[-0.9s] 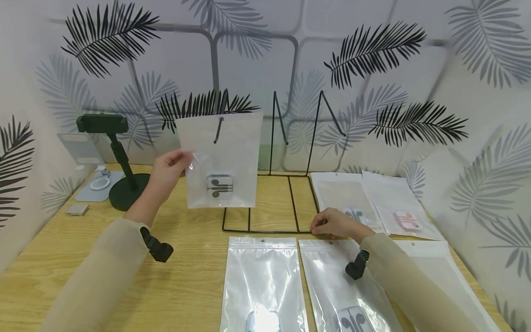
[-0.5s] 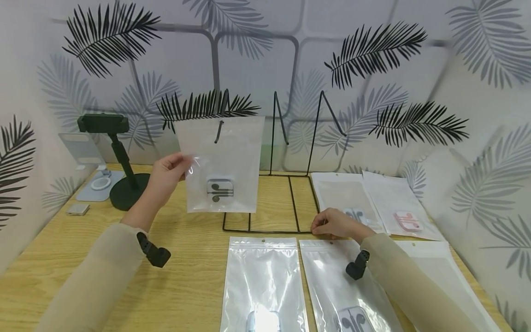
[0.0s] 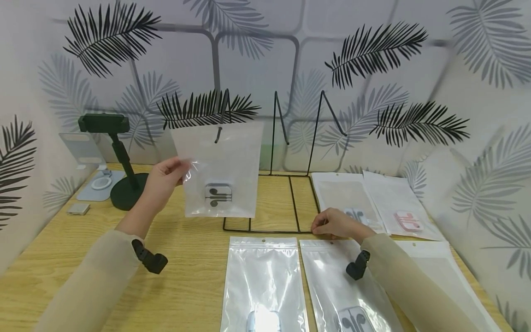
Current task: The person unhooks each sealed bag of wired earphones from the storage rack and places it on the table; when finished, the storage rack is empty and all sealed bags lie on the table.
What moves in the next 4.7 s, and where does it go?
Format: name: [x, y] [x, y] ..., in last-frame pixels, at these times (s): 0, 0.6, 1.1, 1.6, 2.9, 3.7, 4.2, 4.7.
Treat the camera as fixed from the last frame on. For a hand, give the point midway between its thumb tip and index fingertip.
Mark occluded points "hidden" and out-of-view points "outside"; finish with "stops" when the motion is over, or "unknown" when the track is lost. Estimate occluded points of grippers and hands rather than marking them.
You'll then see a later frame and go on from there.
clear sealed bag with black earphones: [219, 171] [219, 177] [217, 183] [216, 187] [197, 210] [170, 247] [174, 255] hidden
left hand: [198, 163] [198, 169] [195, 173] [195, 175] [179, 192] [154, 227] [158, 234] unknown

